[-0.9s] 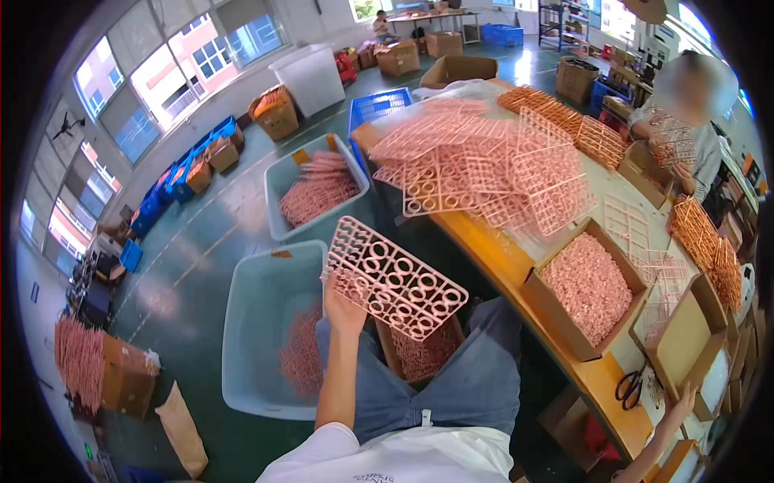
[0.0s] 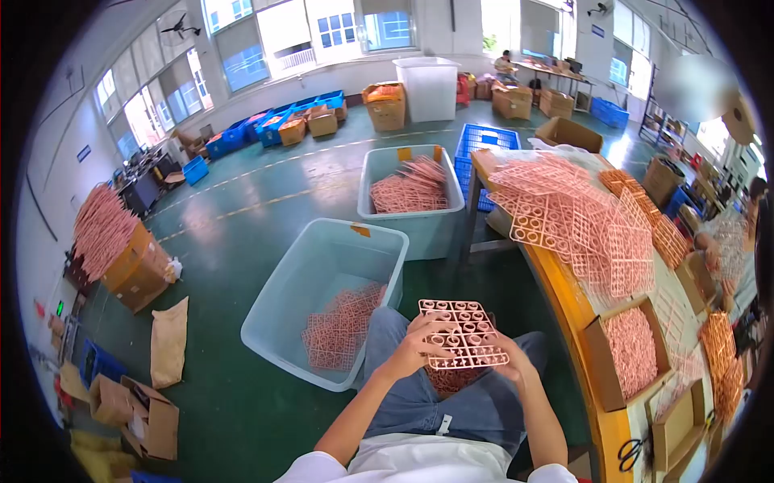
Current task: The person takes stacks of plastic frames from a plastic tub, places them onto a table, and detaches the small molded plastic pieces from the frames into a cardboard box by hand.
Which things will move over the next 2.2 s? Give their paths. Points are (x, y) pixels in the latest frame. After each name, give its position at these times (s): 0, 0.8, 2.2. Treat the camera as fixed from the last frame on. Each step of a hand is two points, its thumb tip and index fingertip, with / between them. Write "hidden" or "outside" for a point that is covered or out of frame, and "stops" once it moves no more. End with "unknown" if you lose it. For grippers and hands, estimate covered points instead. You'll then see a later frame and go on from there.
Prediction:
pink plastic frame with ring pieces: (461, 333) (442, 312) (450, 317)
left hand: (443, 356)/(454, 352) (434, 328)/(426, 327) (444, 333)/(435, 319)
right hand: (494, 334)/(481, 327) (458, 327)/(458, 327) (464, 328)/(459, 324)

